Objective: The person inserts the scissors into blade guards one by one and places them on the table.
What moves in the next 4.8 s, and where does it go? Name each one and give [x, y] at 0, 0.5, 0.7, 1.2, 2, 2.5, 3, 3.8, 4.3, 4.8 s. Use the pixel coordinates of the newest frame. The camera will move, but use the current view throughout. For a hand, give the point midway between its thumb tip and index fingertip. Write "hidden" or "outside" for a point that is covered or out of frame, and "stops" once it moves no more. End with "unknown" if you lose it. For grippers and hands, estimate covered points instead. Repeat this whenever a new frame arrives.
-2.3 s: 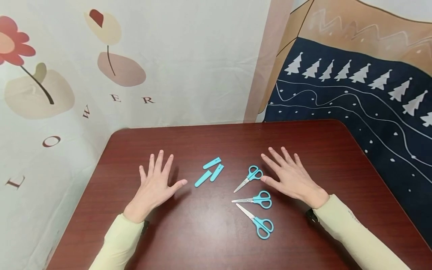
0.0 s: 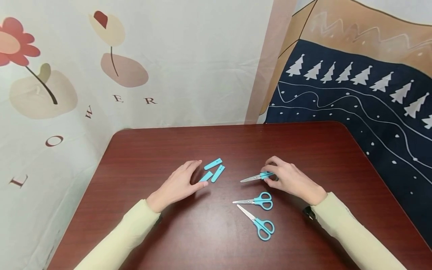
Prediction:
turquoise-handled scissors: [263, 175] [269, 174] [270, 174] [270, 174] [266, 174] [260, 176] [252, 178] [246, 180] [244, 181] [242, 182]
turquoise blade guard: [206, 178] [206, 178] [205, 177] [205, 176] [203, 177] [204, 177] [208, 181] [212, 183] stops
left hand: [198, 173] [203, 177] [203, 178] [200, 179] [199, 178] [201, 179] [205, 182] [209, 185] stops
right hand: [258, 179] [266, 178] [266, 178] [267, 179] [262, 176] [255, 178] [248, 181] [242, 184] [240, 185] [238, 185]

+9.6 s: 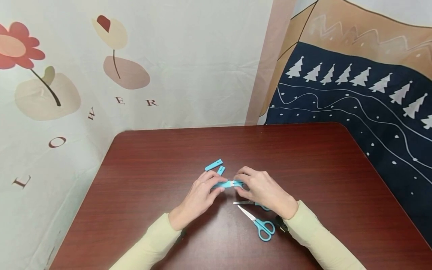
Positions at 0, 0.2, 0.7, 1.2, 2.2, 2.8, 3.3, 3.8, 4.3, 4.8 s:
turquoise-handled scissors: [236, 183] [236, 183] [237, 182] [237, 183] [238, 183] [236, 183] [236, 183] [235, 184] [232, 183] [216, 171]
turquoise blade guard: [222, 184] [222, 185] [223, 185] [223, 185] [227, 184] [227, 185] [227, 185] [224, 186] [220, 185] [204, 175]
left hand: [220, 187] [220, 186] [218, 186] [219, 187] [221, 187] [222, 187] [221, 187] [221, 187] [218, 186] [202, 176]
right hand: [230, 187] [231, 186] [231, 184] [231, 186] [232, 186] [231, 187] [231, 187] [230, 187] [225, 183] [241, 172]

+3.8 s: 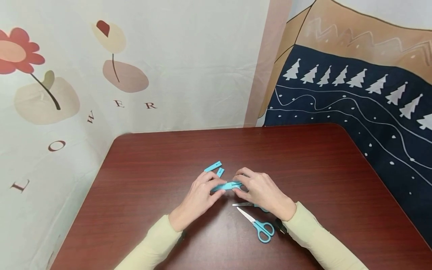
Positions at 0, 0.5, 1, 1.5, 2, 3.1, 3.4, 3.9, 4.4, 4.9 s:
turquoise-handled scissors: [234, 185] [230, 184] [215, 173] [198, 165] [193, 162] [190, 161] stops
turquoise blade guard: [222, 187] [219, 187] [202, 176] [186, 168] [184, 163] [181, 163] stops
left hand: [220, 189] [216, 188] [200, 178] [183, 170] [178, 165] [176, 163] [177, 159] [185, 165] [186, 174] [188, 176]
right hand: [229, 188] [224, 184] [240, 174] [253, 176] [262, 178] [262, 184] [258, 187] [248, 198] [250, 204] [251, 203]

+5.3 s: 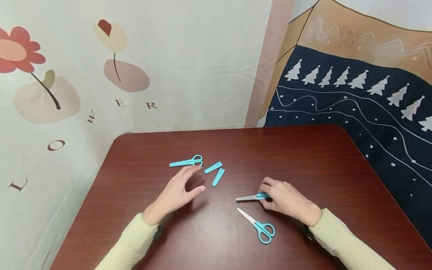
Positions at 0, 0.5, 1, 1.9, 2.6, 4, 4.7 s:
turquoise-handled scissors: [259, 197] [267, 189] [270, 186] [272, 185] [273, 185] [262, 179] [252, 177]
turquoise blade guard: [213, 167] [213, 167] [213, 167] [214, 167] [215, 166] [211, 173] [212, 178]
left hand: [197, 178] [206, 171] [208, 165] [212, 165] [209, 166] [209, 173] [210, 178]
right hand: [255, 200] [262, 192] [265, 190] [266, 189] [267, 188] [256, 182] [245, 180]

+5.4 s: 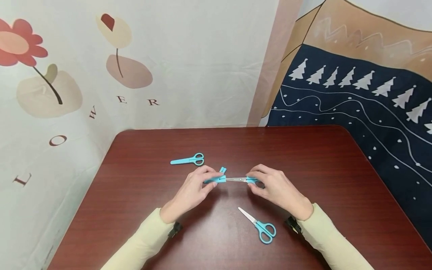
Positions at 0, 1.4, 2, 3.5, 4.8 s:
turquoise-handled scissors: [248, 180] [240, 181] stops
turquoise blade guard: [216, 180] [220, 182] [221, 183] [223, 185] [225, 184]
left hand: [214, 180] [217, 183] [218, 184] [220, 185] [223, 185]
right hand: [243, 183] [234, 184] [233, 185] stops

